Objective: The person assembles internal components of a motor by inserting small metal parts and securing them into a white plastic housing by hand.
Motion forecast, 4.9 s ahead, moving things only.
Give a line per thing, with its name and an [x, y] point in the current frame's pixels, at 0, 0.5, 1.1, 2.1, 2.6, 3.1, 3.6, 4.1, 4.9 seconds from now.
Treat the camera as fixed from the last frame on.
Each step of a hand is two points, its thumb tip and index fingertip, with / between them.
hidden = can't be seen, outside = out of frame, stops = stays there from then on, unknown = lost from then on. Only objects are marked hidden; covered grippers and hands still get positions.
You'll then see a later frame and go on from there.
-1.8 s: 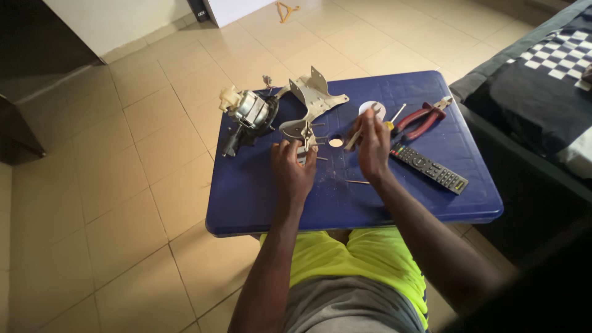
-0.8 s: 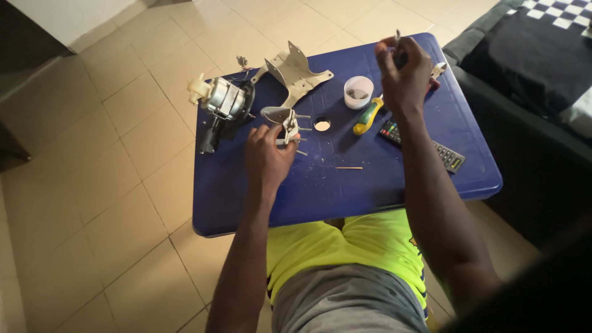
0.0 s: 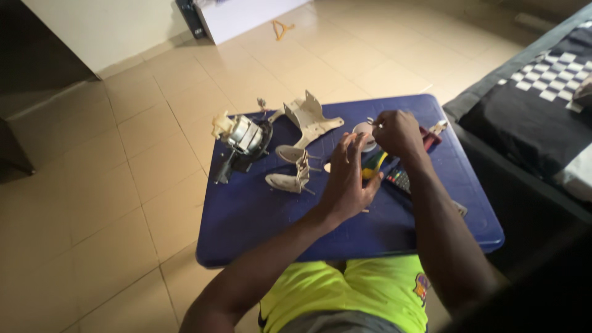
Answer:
small translucent plastic cup: [364, 135] [363, 131] [357, 139] [358, 143] [358, 142] [356, 145] stops
small silver wrench: [374, 123] [381, 113] [375, 114] hidden hidden [372, 145] stops
left hand: [382, 175]/[367, 134] [378, 160]/[345, 125] [369, 150]/[349, 129] [364, 159]/[354, 128] [364, 157]/[353, 126] [364, 159]/[349, 128] [361, 165]/[352, 129] [362, 165]/[350, 134] [364, 162]/[350, 134]
right hand: [376, 128]/[376, 123] [375, 122]/[379, 119] [370, 118]/[373, 123] [363, 149]/[367, 140] [363, 143]/[367, 137] [364, 150]/[360, 142] [359, 160]/[358, 155] [354, 159]/[355, 154] [362, 138]/[364, 133]

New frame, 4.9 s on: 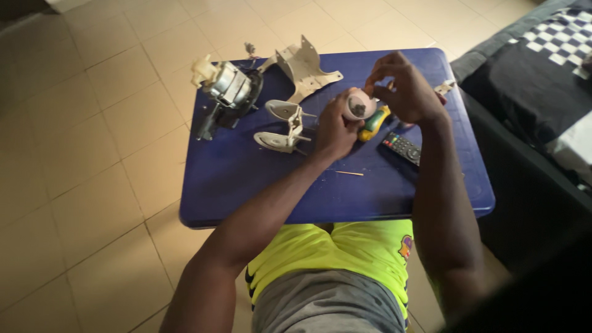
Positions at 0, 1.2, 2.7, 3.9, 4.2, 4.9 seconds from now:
tiny metal screw: hidden hidden hidden [365, 76] [358, 79] [355, 83]
left hand: [366, 121]/[354, 89] [366, 120]/[352, 87] [365, 122]/[347, 95] [368, 117]/[359, 78] [359, 97]/[351, 73] [357, 92]/[353, 78]
right hand: [368, 93]/[370, 88] [362, 109]/[358, 99] [395, 53]/[391, 48] [375, 68]/[369, 63] [367, 73]/[365, 73] [362, 82]/[360, 79]

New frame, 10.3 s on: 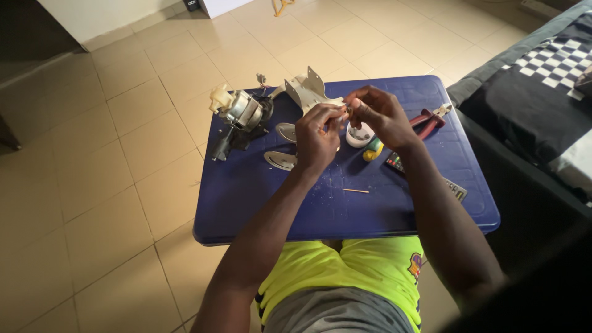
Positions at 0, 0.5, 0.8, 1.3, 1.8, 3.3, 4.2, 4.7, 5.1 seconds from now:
right hand: [353, 104]/[348, 104] [351, 106]/[350, 109] [353, 114]/[352, 108] [353, 114]/[353, 107] [353, 110]/[351, 109] [351, 113]/[351, 106] [352, 109]/[351, 106] [352, 114]/[351, 107] [349, 120]/[347, 109]

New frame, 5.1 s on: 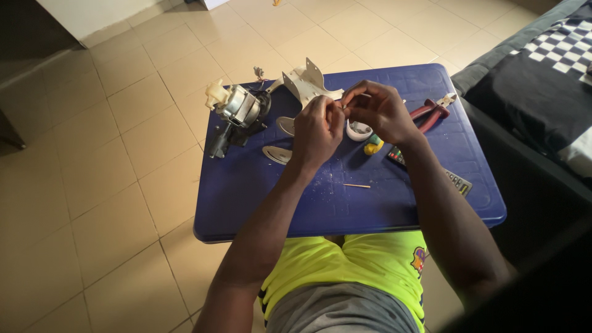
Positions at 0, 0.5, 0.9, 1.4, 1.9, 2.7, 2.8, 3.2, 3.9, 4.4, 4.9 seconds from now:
left hand: [338, 107]/[335, 107] [331, 97]/[330, 99] [328, 96]/[330, 93] [331, 98]/[331, 91] [330, 98]/[331, 92] [328, 97]/[329, 92] [328, 98]/[328, 92] [327, 98]/[327, 91] [319, 91]/[319, 84] [286, 79]/[287, 72] [250, 74]/[252, 67]
right hand: [347, 113]/[345, 102] [353, 97]/[351, 93] [352, 97]/[350, 94] [353, 97]/[350, 94] [353, 95]/[350, 94] [361, 88]/[354, 93] [358, 91]/[355, 93] [360, 89]/[353, 91] [355, 91]/[358, 97] [339, 105]/[342, 107] [326, 121]/[326, 118]

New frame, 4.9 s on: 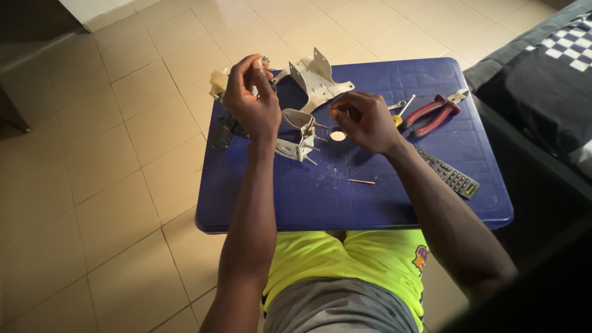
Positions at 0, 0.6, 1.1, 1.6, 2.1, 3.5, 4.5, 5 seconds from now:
left hand: [256, 63]/[259, 56] [251, 64]/[253, 58] [252, 62]/[255, 58] [282, 115]/[285, 112] [278, 133]/[281, 133] [279, 142]/[280, 127] [309, 141]/[317, 129] [312, 144]/[318, 132]
right hand: [333, 114]/[333, 111] [336, 121]/[328, 117] [304, 157]/[302, 129] [310, 153]/[304, 142] [315, 140]/[312, 132] [309, 134]/[305, 126] [373, 90]/[371, 91] [348, 145]/[347, 148]

